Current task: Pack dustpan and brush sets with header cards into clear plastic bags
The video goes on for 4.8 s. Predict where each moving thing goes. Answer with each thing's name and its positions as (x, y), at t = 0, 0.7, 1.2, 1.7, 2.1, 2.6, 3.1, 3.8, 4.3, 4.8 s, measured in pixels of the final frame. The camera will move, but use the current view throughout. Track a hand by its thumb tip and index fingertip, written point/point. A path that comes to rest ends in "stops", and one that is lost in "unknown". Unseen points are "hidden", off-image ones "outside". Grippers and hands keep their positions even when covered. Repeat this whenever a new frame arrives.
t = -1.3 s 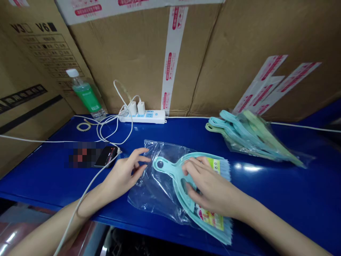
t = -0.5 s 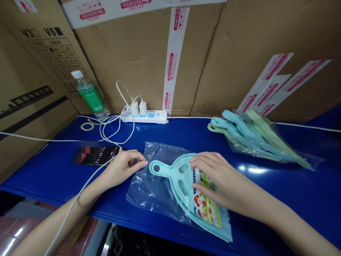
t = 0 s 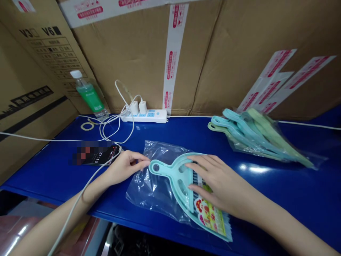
light blue dustpan and brush set: (194, 187) (185, 183) (181, 166) (181, 164) (180, 162) (180, 161) (180, 161) (178, 159) (182, 160) (181, 158)
clear plastic bag: (165, 184) (163, 181) (163, 169) (169, 167) (169, 165) (170, 165) (171, 165) (172, 164) (177, 166) (176, 163)
colorful printed header card: (208, 198) (198, 192) (196, 173) (197, 171) (196, 167) (196, 166) (199, 165) (200, 163) (198, 160) (197, 158)
left hand: (151, 163)/(149, 170) (151, 160)/(150, 169) (145, 153)/(149, 158) (146, 152)/(150, 154) (146, 152)/(150, 153) (147, 152)/(150, 154) (148, 154)/(150, 156) (145, 151)/(146, 156) (149, 153)/(149, 160) (147, 151)/(149, 156)
right hand: (188, 182)/(184, 169) (197, 154)/(194, 151) (197, 150)/(185, 150) (196, 151)/(188, 140) (194, 161)/(184, 144) (191, 160)/(183, 146) (189, 159)/(183, 145) (191, 156)/(187, 143) (191, 152)/(187, 144) (190, 159)/(185, 142)

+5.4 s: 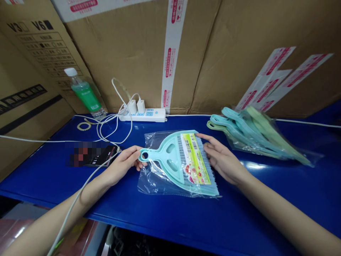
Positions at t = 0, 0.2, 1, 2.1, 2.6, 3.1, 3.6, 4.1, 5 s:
light blue dustpan and brush set: (180, 159) (180, 159) (174, 156) (173, 175) (173, 174) (171, 164) (169, 161) (171, 160) (174, 159)
clear plastic bag: (174, 164) (175, 163) (187, 161) (184, 190) (187, 191) (180, 179) (174, 176) (174, 175) (175, 172)
colorful printed header card: (195, 159) (195, 158) (191, 155) (186, 182) (184, 179) (179, 171) (173, 170) (175, 170) (173, 169)
left hand: (147, 152)/(146, 157) (146, 151)/(146, 156) (143, 149)/(143, 152) (141, 156)/(147, 149) (154, 186)/(160, 187) (146, 166)/(154, 171) (150, 170)/(157, 165) (155, 186)/(162, 185) (153, 180)/(153, 183)
right hand: (200, 143)/(193, 136) (200, 143)/(194, 134) (203, 141)/(202, 131) (212, 178)/(202, 178) (203, 162)/(192, 156) (206, 160)/(198, 162) (203, 172)/(203, 182) (199, 180)/(207, 190) (193, 183)/(194, 188)

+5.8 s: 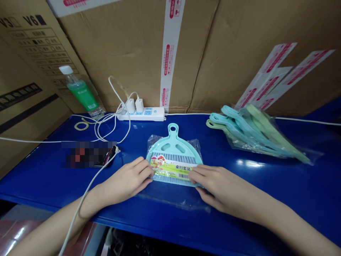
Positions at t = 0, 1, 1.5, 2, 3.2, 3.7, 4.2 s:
left hand: (152, 177)/(151, 179) (147, 179)/(159, 183) (145, 206)/(153, 185) (152, 180)/(153, 181) (152, 172)/(150, 175) (146, 170)/(150, 165) (147, 169)/(162, 172)
right hand: (198, 184)/(190, 187) (188, 185)/(174, 187) (197, 184)/(181, 190) (195, 195)/(194, 196) (197, 174)/(188, 170) (203, 177)/(191, 171) (201, 176)/(183, 171)

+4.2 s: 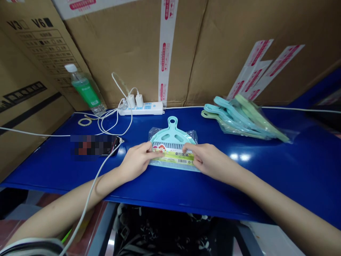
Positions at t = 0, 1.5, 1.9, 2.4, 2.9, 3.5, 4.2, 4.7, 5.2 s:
left hand: (149, 153)/(163, 156) (141, 149)/(149, 156) (146, 150)/(149, 156) (149, 153)/(145, 157) (147, 154)/(142, 153) (148, 149)/(140, 153) (155, 158)/(166, 156) (143, 150)/(155, 156) (141, 149)/(147, 156)
right hand: (197, 156)/(181, 154) (204, 155)/(195, 163) (194, 155)/(201, 162) (197, 156)/(198, 155) (198, 157)/(198, 156) (198, 155)/(199, 156) (177, 164)/(170, 159) (188, 160)/(185, 165) (191, 155)/(199, 161)

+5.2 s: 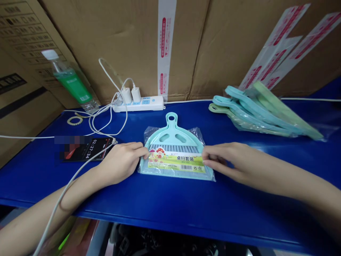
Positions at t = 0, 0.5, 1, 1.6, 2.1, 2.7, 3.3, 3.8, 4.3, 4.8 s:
left hand: (136, 153)/(144, 161) (147, 155)/(143, 160) (143, 157)/(143, 158) (142, 155)/(144, 159) (149, 162)/(160, 160) (150, 165)/(166, 162) (145, 160)/(157, 164) (138, 158)/(141, 165) (143, 155)/(142, 161) (150, 160)/(141, 166)
right hand: (200, 159)/(210, 166) (200, 158)/(202, 156) (199, 159)/(198, 156) (198, 158)/(195, 156) (187, 171)/(174, 166) (183, 174)/(170, 165) (194, 168)/(187, 173) (202, 162)/(215, 178) (197, 157)/(203, 168) (205, 142)/(226, 158)

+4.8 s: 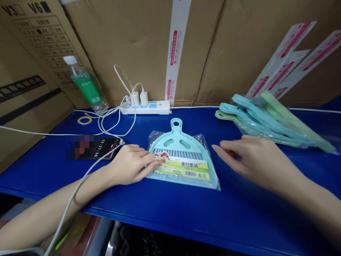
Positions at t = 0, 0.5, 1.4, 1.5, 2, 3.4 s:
right hand: (213, 146)/(234, 164) (213, 151)/(218, 160) (214, 155)/(222, 164) (214, 155)/(221, 164) (214, 156)/(223, 165) (213, 147)/(222, 157)

